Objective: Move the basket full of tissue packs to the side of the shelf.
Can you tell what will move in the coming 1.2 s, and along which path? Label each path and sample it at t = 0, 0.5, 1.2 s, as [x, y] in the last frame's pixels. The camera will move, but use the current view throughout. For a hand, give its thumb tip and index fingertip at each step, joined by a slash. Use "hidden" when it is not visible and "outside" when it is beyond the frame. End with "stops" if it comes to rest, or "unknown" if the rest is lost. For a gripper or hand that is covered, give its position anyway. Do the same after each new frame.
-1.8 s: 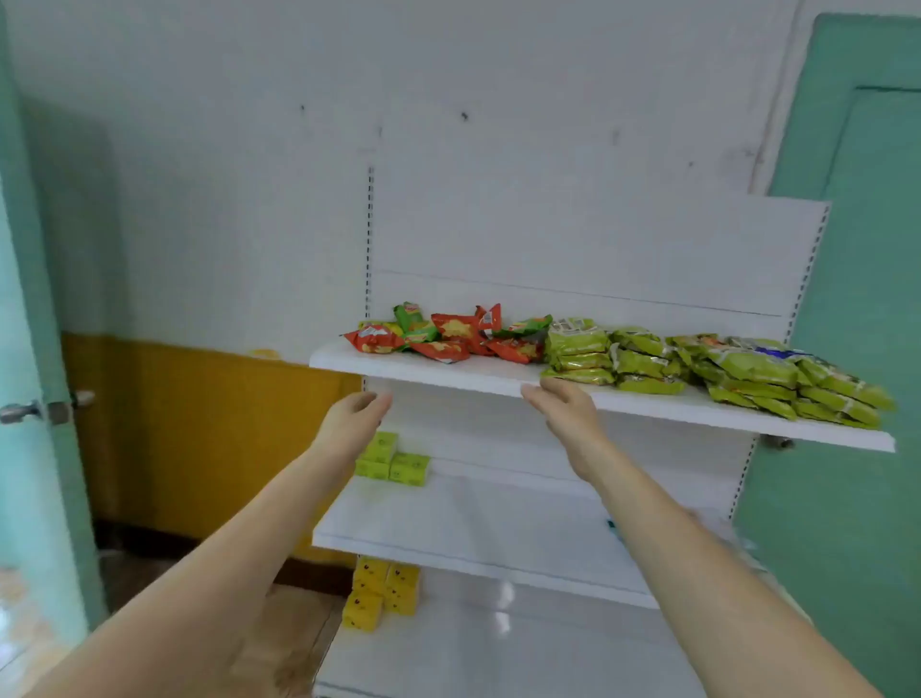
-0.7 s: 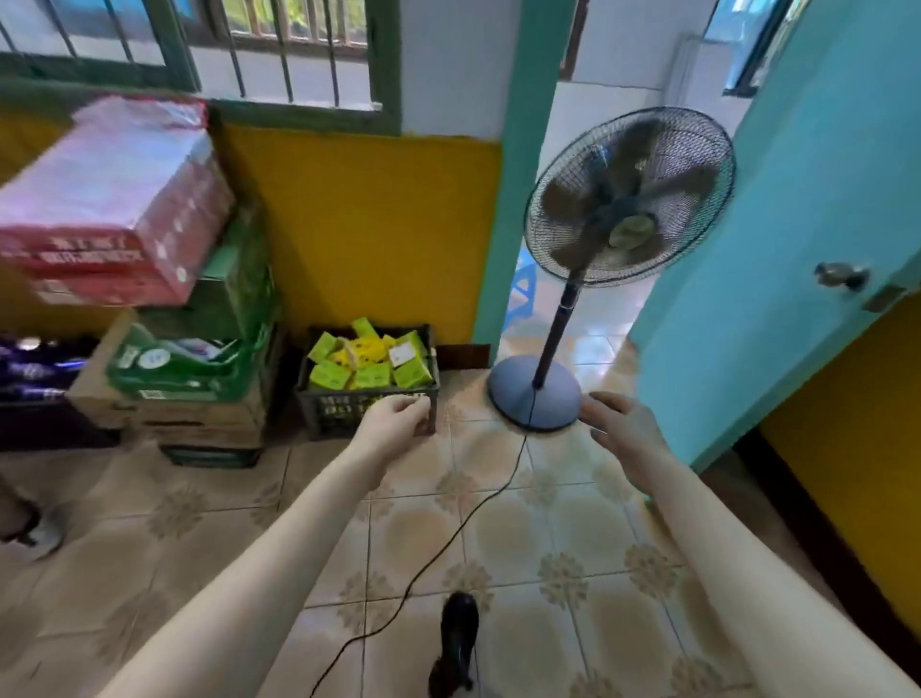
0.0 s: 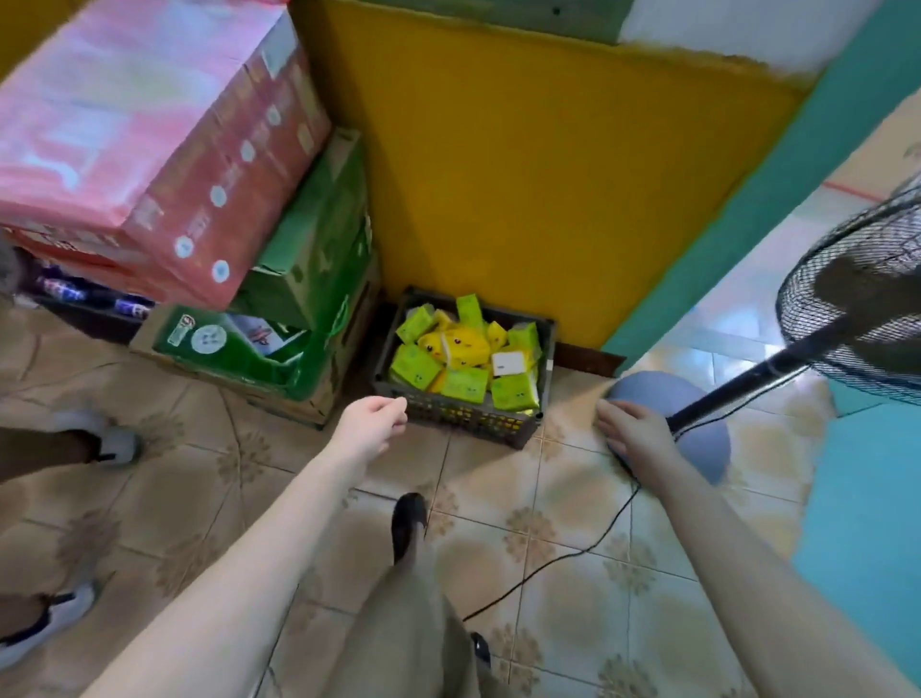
left hand: [403, 399]/[409, 409] [401, 330]/[398, 339] [391, 328]/[383, 338]
right hand: [596, 401]/[597, 400] [538, 348]/[541, 358] [546, 359]/[539, 363]

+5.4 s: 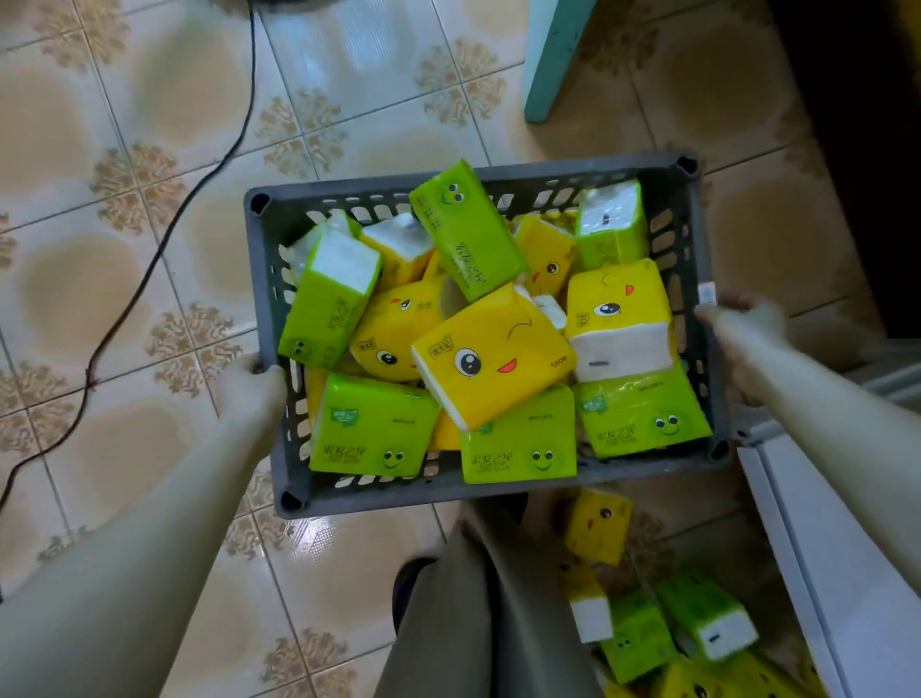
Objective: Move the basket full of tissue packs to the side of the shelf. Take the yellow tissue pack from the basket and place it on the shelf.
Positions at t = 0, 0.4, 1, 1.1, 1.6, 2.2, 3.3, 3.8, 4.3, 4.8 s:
dark gray plastic basket: [489, 334] [486, 332] [511, 350] [528, 360] [554, 364] [568, 375] [563, 391] stops
yellow tissue pack: [492, 355] [492, 355] [492, 355] [492, 355] [492, 355] [492, 355] [492, 355] [492, 355] [492, 355] [579, 396]
right hand: [693, 304]/[710, 291] [680, 440]/[685, 440] [622, 483]/[612, 490] [642, 495]/[633, 500] [683, 499]/[673, 502] [692, 514]/[683, 516] [713, 623]/[695, 600] [822, 622]/[788, 587] [770, 492]/[764, 485] [677, 413]/[668, 396]

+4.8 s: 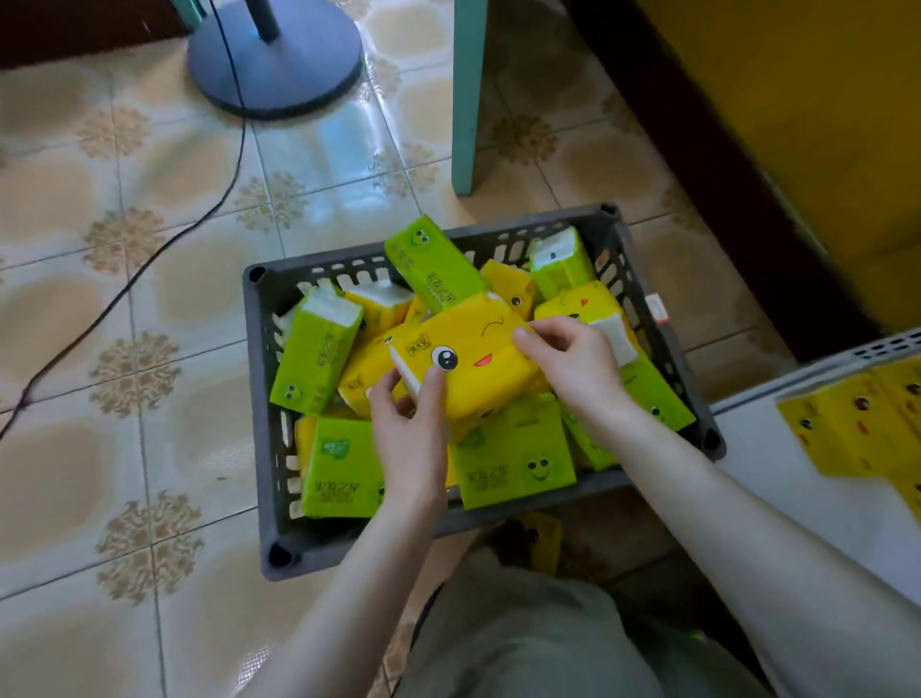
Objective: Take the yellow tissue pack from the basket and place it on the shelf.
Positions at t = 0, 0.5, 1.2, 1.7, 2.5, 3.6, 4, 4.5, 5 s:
yellow tissue pack: [463, 360] [664, 357] [906, 572] [911, 539] outside stops
yellow tissue pack: [590, 317] [590, 317] [590, 317] [590, 317] [590, 317] [659, 357] [824, 359] outside outside
left hand: [436, 362]/[405, 354] [617, 334]/[591, 320] [890, 523]/[857, 501] [868, 505]/[851, 504] [890, 502]/[864, 496] [651, 378]/[637, 381] [806, 375]/[730, 340] outside/[848, 349] [893, 377]/[865, 383]
right hand: [515, 326]/[515, 323] [724, 333]/[725, 312] outside outside outside/[905, 528] [713, 333]/[675, 327] [859, 364]/[834, 339] outside outside

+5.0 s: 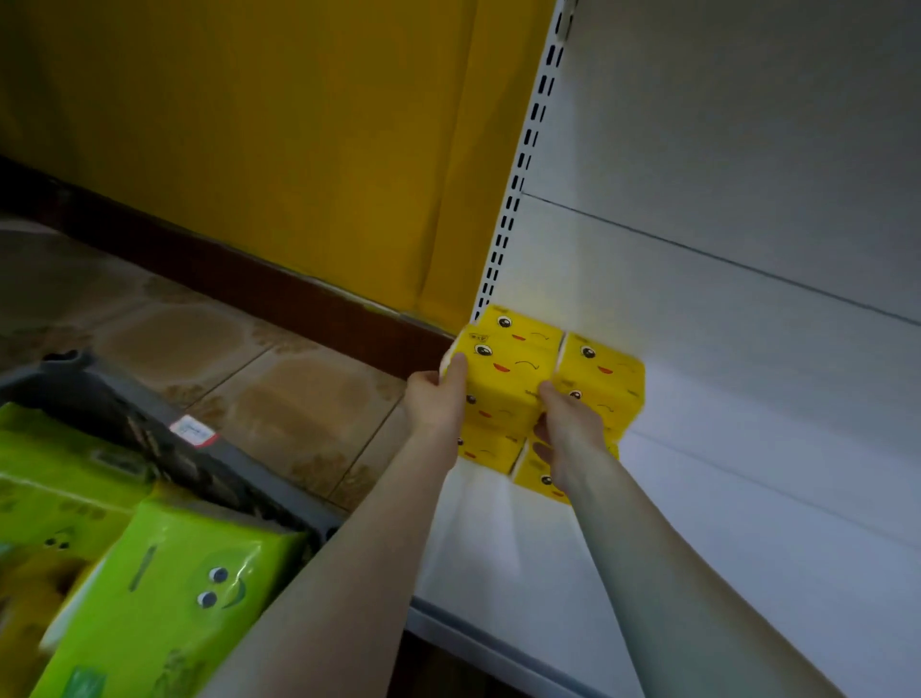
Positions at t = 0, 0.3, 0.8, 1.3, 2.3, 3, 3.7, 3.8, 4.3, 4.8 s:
yellow tissue pack: outside outside outside outside outside [33, 397] [552, 408] [575, 411] [623, 450] [590, 425]
left hand: [455, 356]/[453, 375] [450, 387]/[450, 387] [452, 379]/[432, 376] [347, 339]/[357, 358] outside outside [553, 385]/[483, 340] [577, 389]/[503, 373] [589, 443]/[577, 453] [555, 435]/[545, 420]
right hand: [542, 384]/[539, 393] [537, 400]/[525, 404] [559, 388]/[548, 399] [401, 336]/[395, 339] outside [126, 356]/[158, 357] [642, 381]/[610, 392] [661, 446]/[619, 470] [664, 446]/[653, 464] [634, 429]/[616, 428]

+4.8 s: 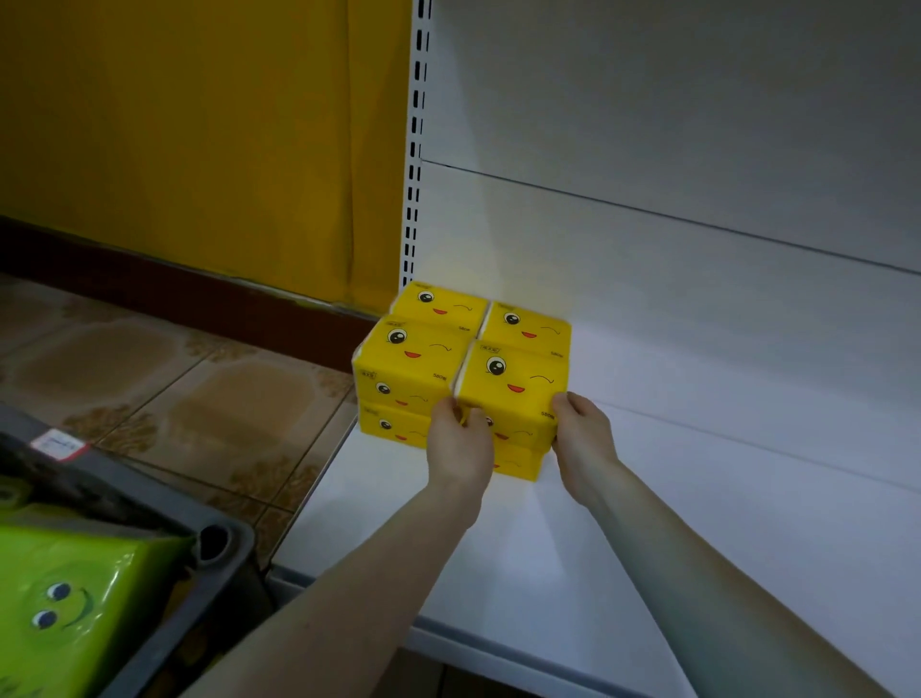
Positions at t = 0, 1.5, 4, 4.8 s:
yellow tissue pack: hidden hidden [391, 454] [363, 447]
right hand: [557, 389]/[541, 390] outside [421, 469]/[421, 477] outside

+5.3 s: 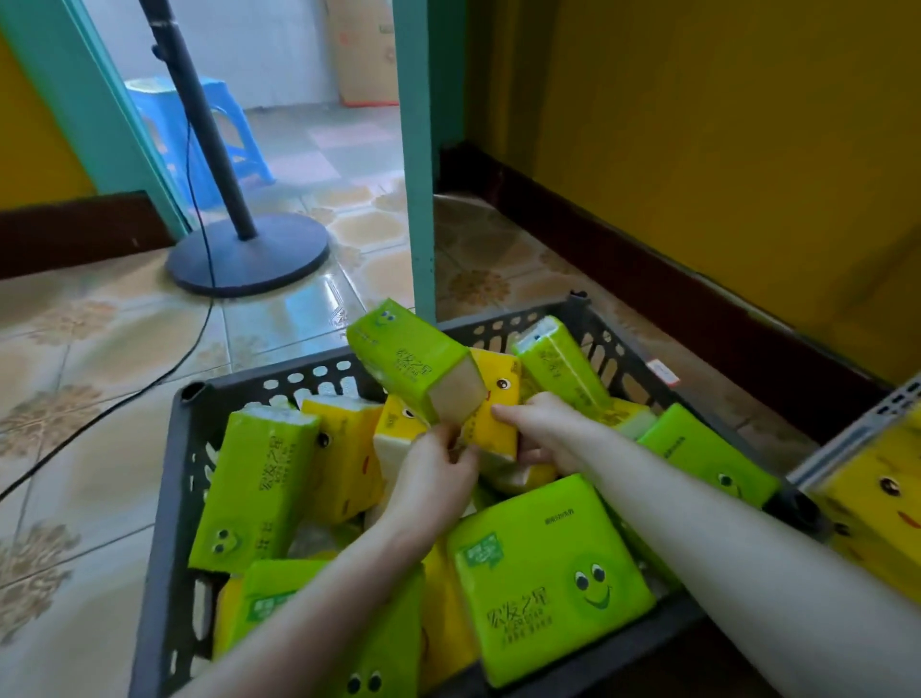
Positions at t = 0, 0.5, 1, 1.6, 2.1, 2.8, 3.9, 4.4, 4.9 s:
yellow tissue pack: [492, 403] [547, 377] [734, 328] outside outside outside hidden hidden outside
yellow tissue pack: [400, 432] [400, 432] [400, 432] [400, 432] [400, 432] [400, 432] [400, 432] [432, 412] [581, 363]
left hand: [472, 436]/[473, 432] [542, 383]/[495, 367] [744, 309]/[695, 317] outside outside outside [551, 369]/[530, 377] [439, 381]/[426, 394] [570, 304]/[566, 287]
right hand: [489, 408]/[501, 419] [553, 365]/[571, 377] [868, 314]/[819, 324] outside outside outside [607, 389]/[605, 400] [444, 395]/[430, 419] [607, 339]/[610, 345]

